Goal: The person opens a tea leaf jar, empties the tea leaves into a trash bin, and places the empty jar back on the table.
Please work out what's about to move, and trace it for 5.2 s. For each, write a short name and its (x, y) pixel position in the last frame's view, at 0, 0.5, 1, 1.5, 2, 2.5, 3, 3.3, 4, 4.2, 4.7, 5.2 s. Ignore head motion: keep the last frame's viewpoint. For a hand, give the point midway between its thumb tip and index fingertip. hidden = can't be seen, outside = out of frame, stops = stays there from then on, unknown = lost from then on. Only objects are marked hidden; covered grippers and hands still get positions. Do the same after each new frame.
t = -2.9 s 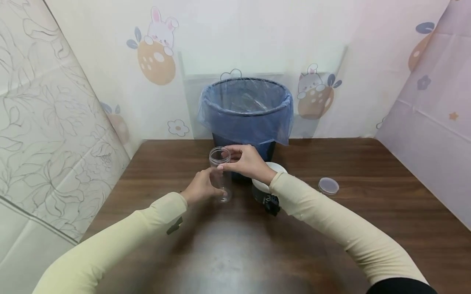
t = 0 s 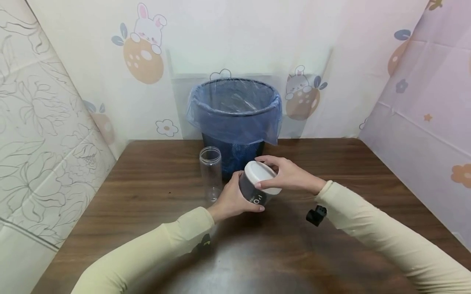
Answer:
wide clear plastic tea jar: (255, 191) (255, 198) (252, 204) (250, 204) (248, 206) (248, 207) (246, 209) (245, 209) (243, 212) (243, 213) (243, 209) (244, 207)
white round jar lid: (262, 177) (265, 188) (263, 194) (262, 195) (260, 197) (259, 200) (258, 201) (257, 202) (257, 206) (257, 207) (261, 201) (276, 177)
left hand: (262, 189) (260, 197) (259, 200) (256, 201) (254, 203) (254, 206) (252, 207) (251, 208) (250, 211) (249, 211) stops
right hand: (263, 173) (265, 184) (267, 194) (263, 181) (264, 196) (259, 184) (261, 198) (260, 190) (259, 205) (260, 209) (264, 201) (280, 178)

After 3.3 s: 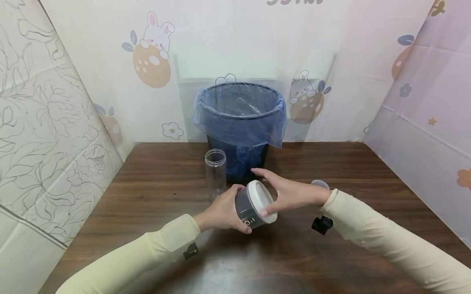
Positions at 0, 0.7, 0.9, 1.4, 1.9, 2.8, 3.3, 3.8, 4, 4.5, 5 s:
wide clear plastic tea jar: (250, 209) (248, 212) (248, 213) (248, 209) (250, 206) (250, 208) (250, 209) (249, 209) (249, 207) (244, 200) (236, 169)
white round jar lid: (262, 201) (261, 205) (261, 206) (265, 201) (281, 178) (289, 174) (291, 180) stops
left hand: (255, 209) (254, 212) (254, 212) (251, 210) (251, 210) (252, 213) (252, 215) (252, 214) (250, 213) (245, 205) (237, 176)
right hand: (264, 191) (263, 206) (265, 210) (268, 202) (284, 180) (296, 174) (296, 180) (296, 182) (295, 180) (299, 153) (300, 106)

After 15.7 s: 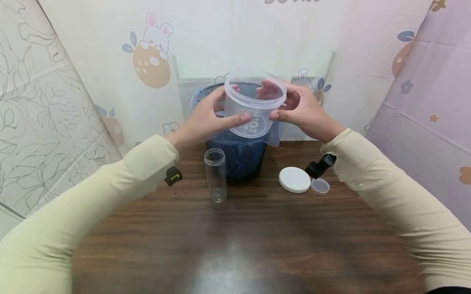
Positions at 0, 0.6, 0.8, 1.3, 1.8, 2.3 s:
wide clear plastic tea jar: (253, 106) (259, 142) (261, 158) (263, 174) (259, 182) (258, 186)
left hand: (250, 100) (260, 148) (263, 164) (266, 181) (263, 188) (262, 192)
right hand: (272, 97) (277, 136) (278, 151) (279, 171) (275, 180) (274, 184)

